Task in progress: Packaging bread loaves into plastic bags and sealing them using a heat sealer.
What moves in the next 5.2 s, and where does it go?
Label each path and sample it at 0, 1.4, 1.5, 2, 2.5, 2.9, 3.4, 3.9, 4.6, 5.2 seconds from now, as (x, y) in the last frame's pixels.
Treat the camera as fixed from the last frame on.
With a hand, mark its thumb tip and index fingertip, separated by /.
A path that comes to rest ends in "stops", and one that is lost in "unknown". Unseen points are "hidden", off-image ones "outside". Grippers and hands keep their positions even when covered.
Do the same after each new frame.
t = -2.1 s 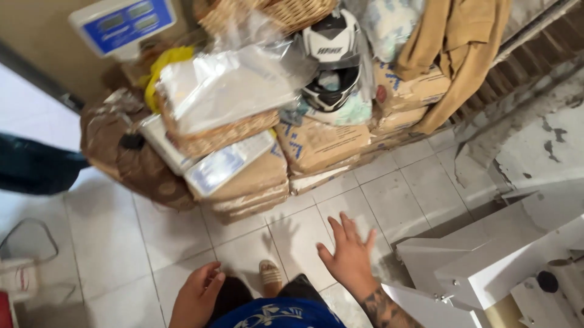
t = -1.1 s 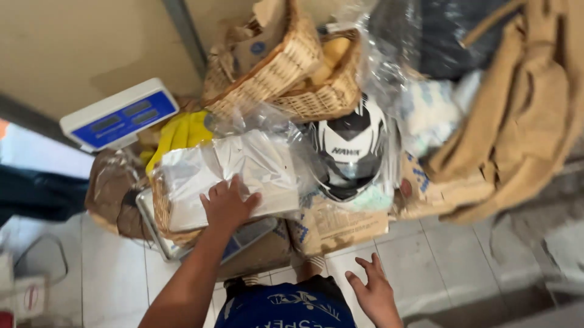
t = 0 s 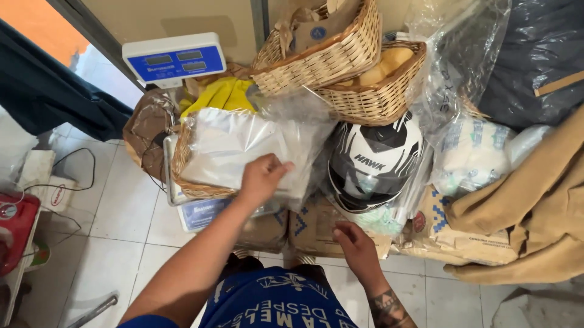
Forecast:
clear plastic bag: (260, 150) (129, 196) (123, 214) outside outside outside outside outside outside outside
left hand: (291, 167)/(279, 173) (59, 242)/(50, 242) (41, 272)/(18, 264) outside outside outside outside outside outside outside
right hand: (335, 230)/(335, 222) (238, 224)/(230, 220) (233, 223)/(223, 218) (158, 262)/(158, 261) outside outside outside outside outside outside

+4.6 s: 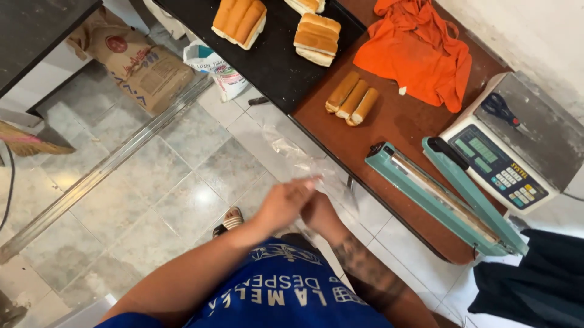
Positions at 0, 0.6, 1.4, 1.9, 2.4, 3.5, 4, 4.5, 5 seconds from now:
clear plastic bag: (308, 171) (319, 177) (291, 155) (271, 181) (258, 146) outside outside outside outside
stack of bread rolls: (239, 21) (239, 21) (239, 21) (239, 21) (239, 21) (239, 21) (239, 21) (238, 22) (245, 36)
left hand: (316, 183)/(321, 183) (277, 218)/(270, 215) (250, 130)/(247, 129) (232, 180)/(236, 179) (204, 176)/(211, 176) outside outside outside outside
right hand: (301, 196)/(303, 194) (333, 132)/(336, 132) (313, 142)/(325, 132) (285, 187)/(298, 164) (249, 193)/(269, 178) outside outside outside outside

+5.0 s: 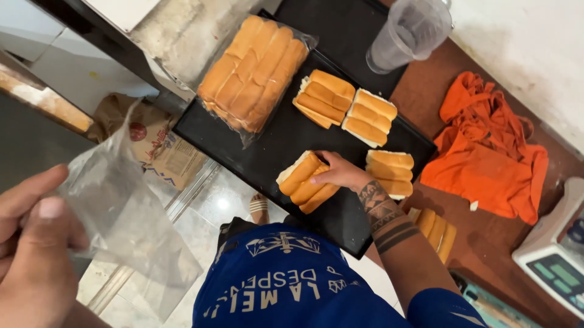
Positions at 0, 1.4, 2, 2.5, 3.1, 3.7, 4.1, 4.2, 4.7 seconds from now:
clear plastic bag: (128, 210) (349, 239) (325, 250) (310, 239) (331, 209) (315, 187) (307, 190) (301, 198) (300, 223)
stack of bread rolls: (308, 181) (401, 302) (318, 273) (314, 250) (341, 228) (329, 204) (317, 208) (312, 207) (304, 198)
left hand: (51, 202)/(53, 170) (336, 226)/(323, 237) (307, 289)/(308, 281) (272, 294)/(273, 283) (298, 301)/(298, 296) (312, 237)/(326, 222) (326, 255)/(330, 253) (331, 263)/(332, 262) (345, 305)/(345, 301)
right hand: (309, 178)/(313, 153) (445, 304)/(402, 278) (351, 281)/(325, 272) (342, 268)/(321, 257) (360, 254)/(358, 236) (343, 224)/(354, 212) (330, 223)/(336, 210) (327, 222)/(328, 212) (320, 209)/(328, 197)

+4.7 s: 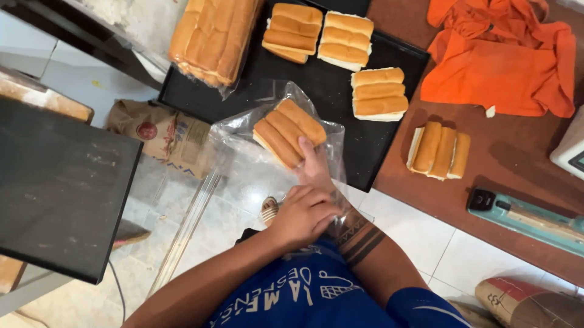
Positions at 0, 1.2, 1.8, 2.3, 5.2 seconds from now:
clear plastic bag: (278, 146) (308, 150) (319, 156) (304, 159) hidden
stack of bread rolls: (288, 132) (313, 125) (316, 131) (298, 128) hidden
left hand: (337, 215)/(338, 213) (308, 186)/(294, 189) (373, 167)/(377, 163) (279, 179)/(283, 179) (471, 282)/(459, 277)
right hand: (294, 127)/(310, 124) (315, 129)/(332, 124) (319, 131)/(336, 128) (305, 124)/(319, 127) outside

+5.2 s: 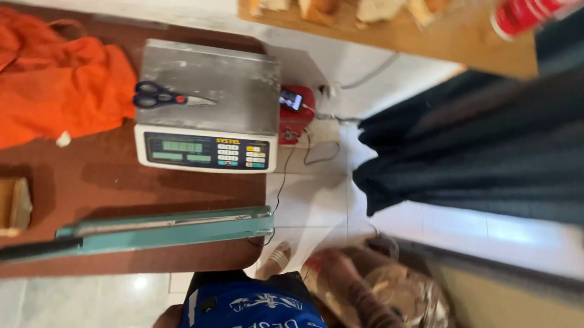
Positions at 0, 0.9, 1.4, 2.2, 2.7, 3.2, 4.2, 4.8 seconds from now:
smartphone: (290, 99) (287, 96) (281, 92) (314, 97) (315, 95) (317, 93) (315, 98) (282, 102)
right hand: (324, 262)/(323, 261) (283, 109)/(284, 85) (285, 108)/(283, 77) (321, 118)/(323, 91) (323, 118)/(326, 87) (325, 117)/(327, 85) (323, 122)/(327, 91) (289, 121)/(295, 96)

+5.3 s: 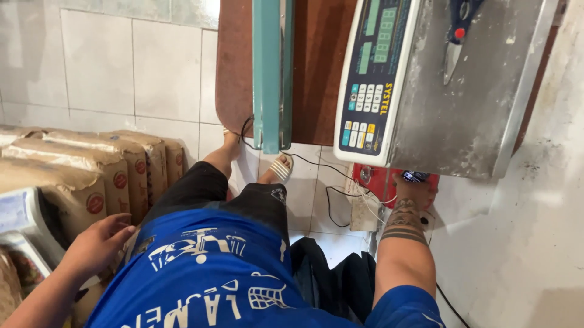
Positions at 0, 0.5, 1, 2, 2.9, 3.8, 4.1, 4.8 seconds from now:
left hand: (134, 227)/(130, 216) (127, 179)/(127, 171) (57, 70)/(67, 74) outside outside outside outside outside
right hand: (394, 174)/(424, 185) (379, 172)/(400, 181) (253, 186)/(255, 187) outside outside outside outside outside

